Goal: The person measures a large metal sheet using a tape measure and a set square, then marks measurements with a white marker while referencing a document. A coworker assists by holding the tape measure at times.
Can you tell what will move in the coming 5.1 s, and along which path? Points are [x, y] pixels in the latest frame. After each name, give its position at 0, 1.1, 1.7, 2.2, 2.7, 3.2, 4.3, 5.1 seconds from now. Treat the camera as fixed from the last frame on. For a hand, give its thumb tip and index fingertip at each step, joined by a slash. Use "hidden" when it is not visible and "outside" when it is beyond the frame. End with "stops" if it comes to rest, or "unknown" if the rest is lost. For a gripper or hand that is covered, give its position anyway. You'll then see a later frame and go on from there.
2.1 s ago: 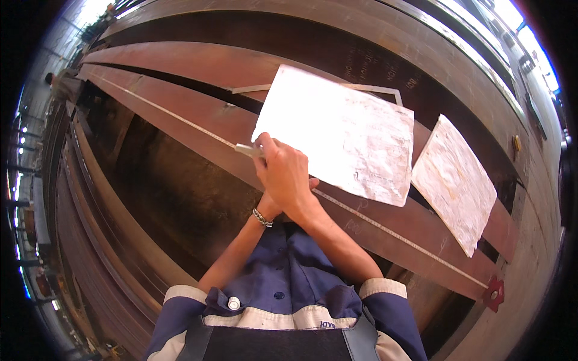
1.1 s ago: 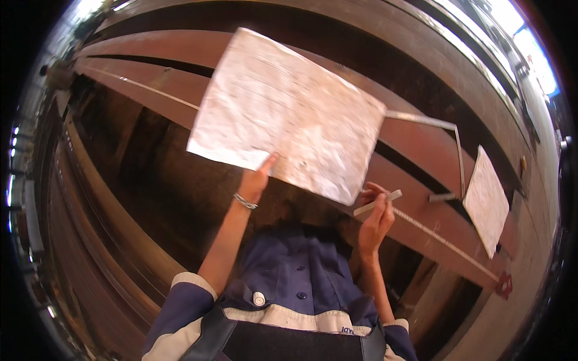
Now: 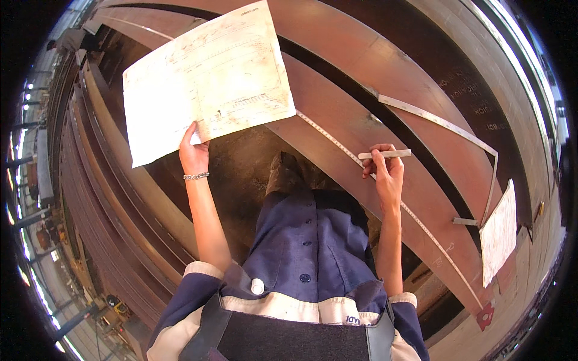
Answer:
large stained paper drawing: [206, 79] [202, 43] [202, 46] [202, 44] [200, 44] [200, 46] [197, 45] [195, 48]
white chalk marker stick: [385, 154] [310, 95] [308, 91] [309, 93] [314, 77] [313, 94] [307, 92] [297, 103]
left hand: [191, 124]/[195, 118] [182, 72]/[187, 69] [183, 72]/[189, 70] [181, 72]/[187, 69] [180, 72]/[186, 69] [180, 73]/[185, 70] [176, 75]/[182, 72] [175, 77]/[181, 73]
right hand: [376, 149]/[372, 153] [300, 93]/[301, 99] [298, 92]/[299, 99] [298, 95]/[303, 98] [305, 68]/[309, 72] [305, 93]/[304, 100] [298, 89]/[305, 93] [297, 108]/[304, 102]

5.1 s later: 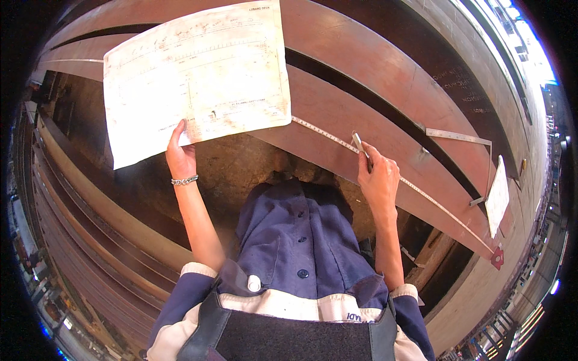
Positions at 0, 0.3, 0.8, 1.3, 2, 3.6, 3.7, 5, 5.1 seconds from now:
large stained paper drawing: [196, 79] [195, 79] [193, 81] [180, 104] [157, 163] [120, 121] stops
white chalk marker stick: [360, 146] [368, 138] [357, 139] [358, 137] [411, 141] [364, 173] stops
left hand: [178, 124]/[182, 117] [178, 124]/[182, 118] [178, 129]/[181, 122] [170, 155]/[173, 147] [164, 201]/[164, 196] [112, 155]/[119, 150] stops
right hand: [364, 152]/[366, 144] [373, 146]/[374, 138] [361, 146]/[362, 138] [366, 140]/[366, 132] [415, 139]/[408, 139] [360, 163]/[361, 162] stops

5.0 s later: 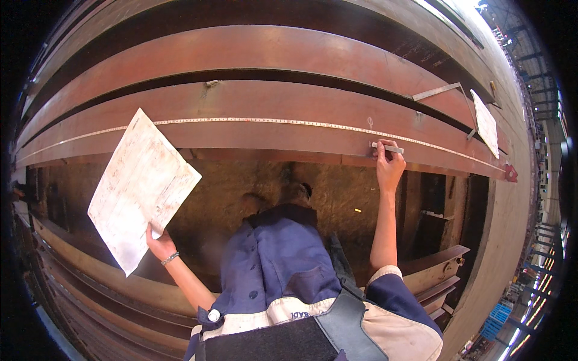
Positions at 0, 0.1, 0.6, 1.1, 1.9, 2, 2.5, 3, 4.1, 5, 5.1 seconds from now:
large stained paper drawing: [142, 189] [140, 189] [140, 189] [140, 189] [138, 184] [136, 185] [138, 182] [135, 190] [133, 179] stops
white chalk marker stick: [387, 148] [389, 148] [390, 149] [389, 129] [339, 105] [330, 103] [312, 109] [309, 118] [268, 140] [253, 143] [253, 143]
left hand: [146, 225]/[149, 218] [146, 225]/[148, 219] [146, 225]/[148, 219] [149, 225]/[149, 220] [159, 220]/[156, 214] [159, 217]/[156, 212] [158, 213]/[158, 207] [156, 219]/[156, 213] [144, 211]/[144, 205] [148, 212]/[149, 206] [147, 212]/[149, 206]
right hand: [382, 143]/[381, 143] [383, 142]/[382, 143] [386, 143]/[385, 143] [383, 123]/[379, 122] [331, 98]/[328, 101] [325, 96]/[320, 100] [303, 105]/[300, 107] [301, 112]/[296, 117] [258, 142]/[264, 150] [245, 147]/[253, 154] [244, 148]/[252, 153]

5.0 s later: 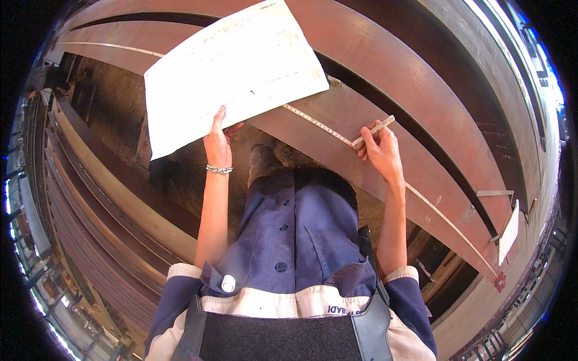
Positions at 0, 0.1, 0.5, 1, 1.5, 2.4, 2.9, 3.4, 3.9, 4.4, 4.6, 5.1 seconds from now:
white chalk marker stick: [373, 131] [373, 131] [391, 125] [373, 136] [381, 129] [363, 139] [365, 136] [339, 162] [350, 165] [355, 166] [352, 173] [355, 174]
left hand: [221, 112]/[224, 107] [221, 112]/[224, 107] [221, 112]/[224, 107] [220, 112]/[222, 107] [221, 113]/[224, 107] [220, 112]/[223, 106] [221, 112]/[223, 107] [221, 113]/[222, 108] [221, 113]/[222, 108] [220, 113]/[222, 107] [219, 112]/[221, 107] [208, 113]/[212, 106]
right hand: [364, 129]/[365, 138] [363, 129]/[365, 138] [379, 116]/[378, 123] [365, 130]/[364, 140] [371, 123]/[372, 132] [368, 142]/[369, 136] [372, 141]/[371, 136] [346, 171]/[347, 163] [355, 172]/[355, 166] [358, 173]/[357, 168] [357, 178]/[356, 172] [362, 177]/[361, 172]

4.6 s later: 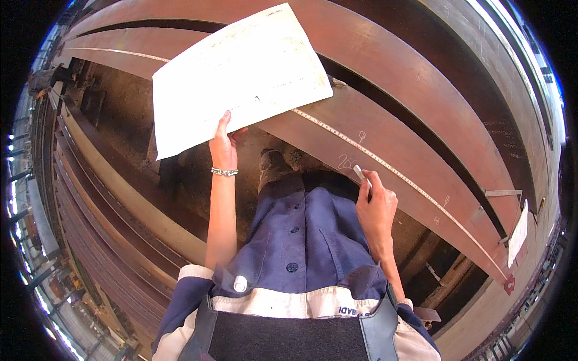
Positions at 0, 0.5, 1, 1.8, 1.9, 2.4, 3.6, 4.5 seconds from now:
large stained paper drawing: [238, 78] [233, 80] [187, 93] [171, 97] [172, 96] [170, 94] [136, 97] [134, 65]
white chalk marker stick: [360, 174] [364, 175] [389, 136] [268, 118] [262, 126] [264, 140] [280, 70] [251, 61]
left hand: [227, 116]/[228, 110] [216, 116]/[220, 110] [180, 125]/[182, 118] [177, 129]/[179, 126] [176, 129]/[179, 125] [172, 129]/[176, 124] [140, 122]/[141, 120] [133, 87]/[135, 85]
right hand: [366, 179]/[364, 173] [370, 178]/[369, 173] [395, 146]/[388, 147] [261, 114]/[265, 114] [252, 120]/[258, 119] [257, 132]/[257, 137] [274, 71]/[274, 76] [245, 63]/[247, 68]

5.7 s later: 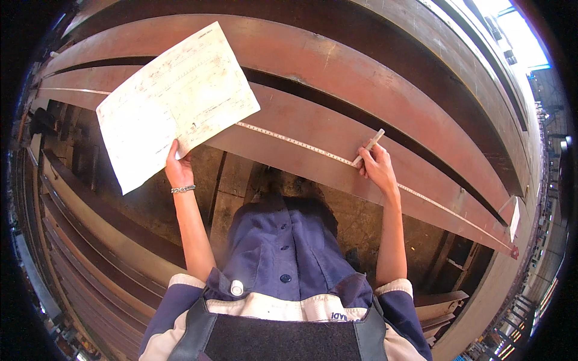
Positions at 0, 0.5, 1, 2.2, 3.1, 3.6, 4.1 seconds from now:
white chalk marker stick: [368, 148] [353, 142] [353, 142] [354, 142] [353, 152] [357, 152] [334, 185]
right hand: [362, 149]/[361, 153] [346, 143]/[347, 147] [345, 143]/[345, 147] [347, 145]/[347, 149] [357, 161]/[359, 150] [360, 164]/[361, 154] [339, 194]/[340, 183]

